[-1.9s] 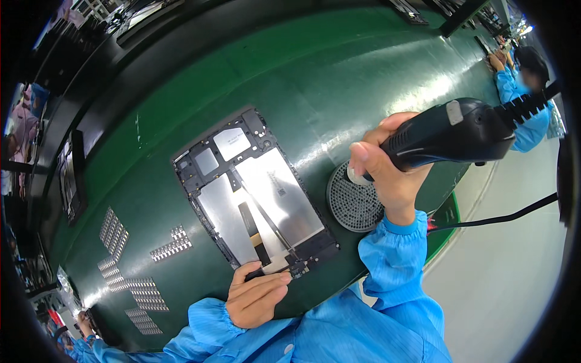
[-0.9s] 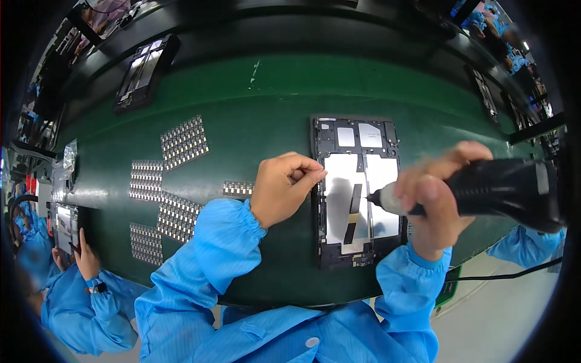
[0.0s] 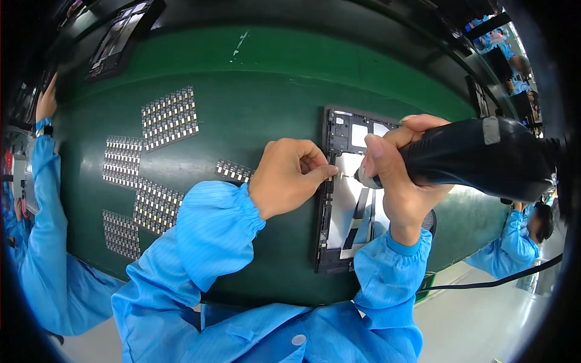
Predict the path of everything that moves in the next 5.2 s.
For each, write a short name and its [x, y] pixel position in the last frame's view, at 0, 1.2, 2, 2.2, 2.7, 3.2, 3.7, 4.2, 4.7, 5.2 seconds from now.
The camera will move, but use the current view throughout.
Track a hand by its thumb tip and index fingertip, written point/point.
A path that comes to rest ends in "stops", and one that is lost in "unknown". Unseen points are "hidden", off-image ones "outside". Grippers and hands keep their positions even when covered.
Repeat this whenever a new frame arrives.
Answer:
black electric screwdriver: [463, 156] [471, 189] [467, 181] [461, 170] [452, 157] [449, 177] [442, 187] [500, 204] [492, 236] [488, 224]
left hand: [333, 170]/[322, 172] [336, 189]/[338, 184] [323, 172]/[321, 160] [325, 170]/[317, 169] [324, 168]/[317, 170] [322, 169]/[318, 168] [321, 169]/[315, 169] [324, 168]/[315, 166] [309, 164]/[302, 161] [308, 163]/[298, 160]
right hand: [373, 139]/[409, 114] [376, 165]/[430, 132] [376, 158]/[427, 126] [364, 152]/[409, 120] [360, 140]/[399, 110] [343, 156]/[383, 136] [335, 165]/[370, 147] [470, 174]/[510, 134] [466, 212]/[481, 210] [456, 202]/[470, 197]

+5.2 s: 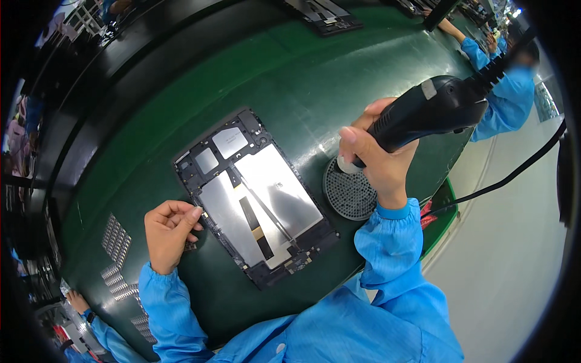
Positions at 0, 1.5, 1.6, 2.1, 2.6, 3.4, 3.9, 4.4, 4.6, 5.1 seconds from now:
black electric screwdriver: [419, 113] [169, 126] [170, 126] [165, 136] [170, 127] [416, 142] [361, 168] [180, 154] [174, 161] [193, 189]
open tablet chassis: [255, 198] [255, 198] [255, 198] [255, 198] [255, 198] [254, 197] [252, 197] [244, 202] [242, 203] [238, 205]
left hand: [197, 209]/[194, 211] [205, 207]/[209, 209] [207, 207]/[209, 208] [204, 209]/[207, 212] [203, 208]/[206, 210] [277, 242]/[270, 219] [299, 282]/[282, 248] [302, 282]/[285, 241] [302, 281]/[285, 240] [302, 277]/[289, 243]
right hand: [343, 131]/[364, 107] [149, 191]/[147, 155] [149, 191]/[147, 156] [149, 196]/[146, 165] [150, 197]/[141, 163] [312, 157]/[342, 112] [286, 221]/[333, 109] [158, 210]/[148, 162] [155, 209]/[151, 164] [170, 220]/[156, 202]

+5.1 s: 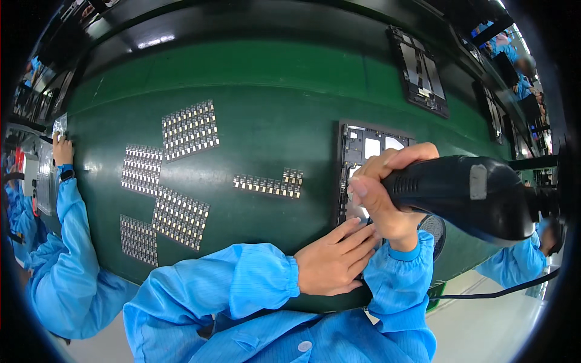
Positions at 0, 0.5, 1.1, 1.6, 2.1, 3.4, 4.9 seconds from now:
black electric screwdriver: [449, 191] [496, 220] [474, 230] [438, 213] [488, 219] [481, 237] [500, 240]
open tablet chassis: [370, 200] [347, 144] [284, 39] [176, 40] stops
open tablet chassis: [419, 73] [419, 73] [419, 73] [421, 64] [415, 161] [399, 210] [381, 204]
narrow strip of small circuit boards: [268, 186] [268, 186] [268, 186] [268, 186] [268, 186] [290, 188] [263, 173]
left hand: [359, 284]/[369, 252] [351, 223]/[361, 202] [335, 101]/[351, 81] [382, 85]/[402, 70] [356, 222]/[383, 197] [287, 186]/[284, 183] [363, 227]/[370, 225]
right hand: [350, 176]/[384, 160] [438, 197]/[470, 179] [423, 237]/[456, 187] [421, 226]/[440, 194] [458, 208]/[475, 188] [436, 239]/[468, 198] [472, 220]/[486, 215]

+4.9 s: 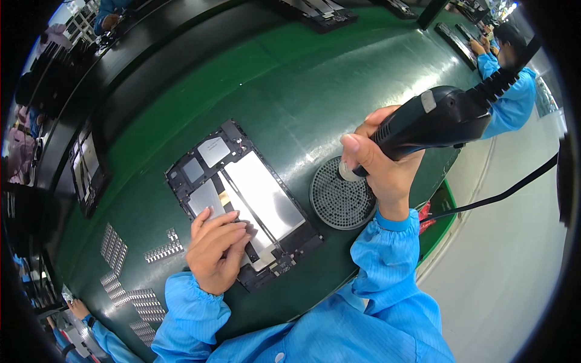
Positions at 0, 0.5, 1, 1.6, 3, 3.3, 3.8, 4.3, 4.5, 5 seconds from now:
black electric screwdriver: [422, 124] [418, 123] [414, 152] [187, 208] [156, 187] [144, 202] [183, 173] [435, 130] [428, 124] [421, 123]
left hand: [241, 236]/[240, 233] [211, 231]/[204, 229] [183, 222]/[181, 220] [202, 211]/[196, 211] [205, 210]/[201, 213] [205, 209]/[201, 217] [204, 210]/[200, 212] [193, 216]/[187, 218] stops
right hand: [345, 140]/[368, 113] [342, 139]/[367, 116] [363, 152]/[388, 113] [166, 230]/[170, 175] [150, 211]/[148, 179] [148, 223]/[141, 197] [155, 196]/[176, 113] [371, 131]/[397, 111] [360, 129]/[385, 108] [350, 129]/[372, 111]

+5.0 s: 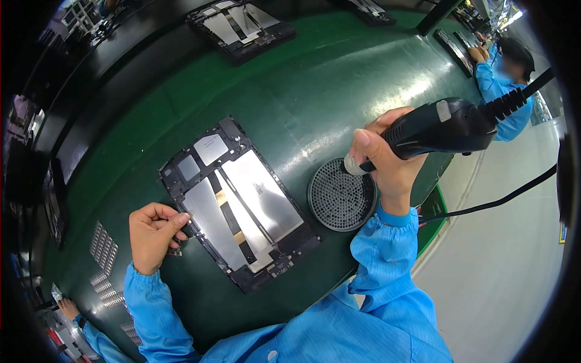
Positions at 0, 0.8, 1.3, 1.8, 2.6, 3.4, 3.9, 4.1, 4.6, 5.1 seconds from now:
black electric screwdriver: [427, 132] [151, 167] [168, 145] [138, 163] [138, 192] [372, 168] [402, 215] [377, 212] [356, 181] [352, 166]
open tablet chassis: [239, 204] [239, 204] [239, 204] [239, 204] [239, 204] [236, 210] [134, 229] [104, 184] [64, 151] [64, 151]
open tablet chassis: [241, 27] [241, 27] [241, 27] [241, 27] [241, 27] [241, 27] [241, 27] [241, 27] [241, 27] [164, 66]
left hand: [184, 216]/[178, 217] [184, 205]/[184, 210] [184, 206]/[185, 210] [185, 208]/[186, 210] [186, 210]/[187, 215] [289, 283]/[282, 268] [217, 256]/[197, 240] [166, 209]/[152, 194] [159, 140]/[156, 110] [148, 105]/[148, 78]
right hand: [356, 132]/[380, 116] [136, 198]/[134, 156] [149, 179]/[153, 141] [130, 190]/[128, 155] [134, 218]/[127, 188] [298, 161]/[324, 112] [322, 219]/[358, 171] [294, 238]/[317, 193] [281, 228]/[291, 173] [286, 211]/[296, 165]

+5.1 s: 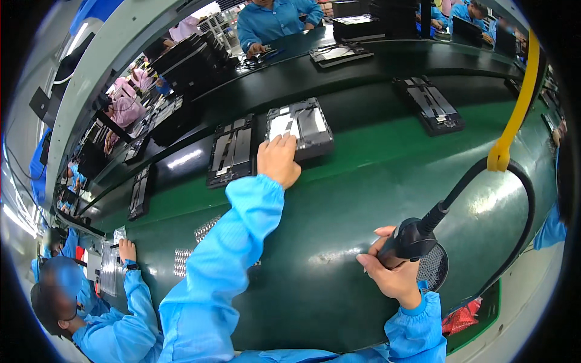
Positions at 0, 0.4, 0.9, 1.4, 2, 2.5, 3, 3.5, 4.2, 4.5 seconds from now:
black electric screwdriver: [409, 242] [442, 240] [438, 236] [434, 237] [478, 216] [465, 196] [470, 194] [461, 184] [460, 202] [421, 210]
open tablet chassis: [300, 129] [323, 230] [326, 240] stops
narrow strip of small circuit boards: [246, 263] [246, 263] [262, 255] [269, 261] [237, 261] stops
left hand: [289, 160]/[293, 141] [314, 287]/[324, 266] [264, 262]/[256, 248] [267, 260]/[261, 255] [303, 236]/[296, 237] [324, 258]/[316, 259] [340, 261]/[334, 256] [305, 247]/[303, 243] [278, 242]/[277, 238] [292, 237]/[292, 235]
right hand: [360, 259]/[376, 233] [394, 249]/[418, 218] [396, 247]/[419, 212] [383, 252]/[410, 218] [430, 215]/[448, 201] [403, 205]/[422, 193] [420, 199]/[437, 189] [411, 192]/[427, 181] [423, 197]/[441, 181] [381, 209]/[406, 184]

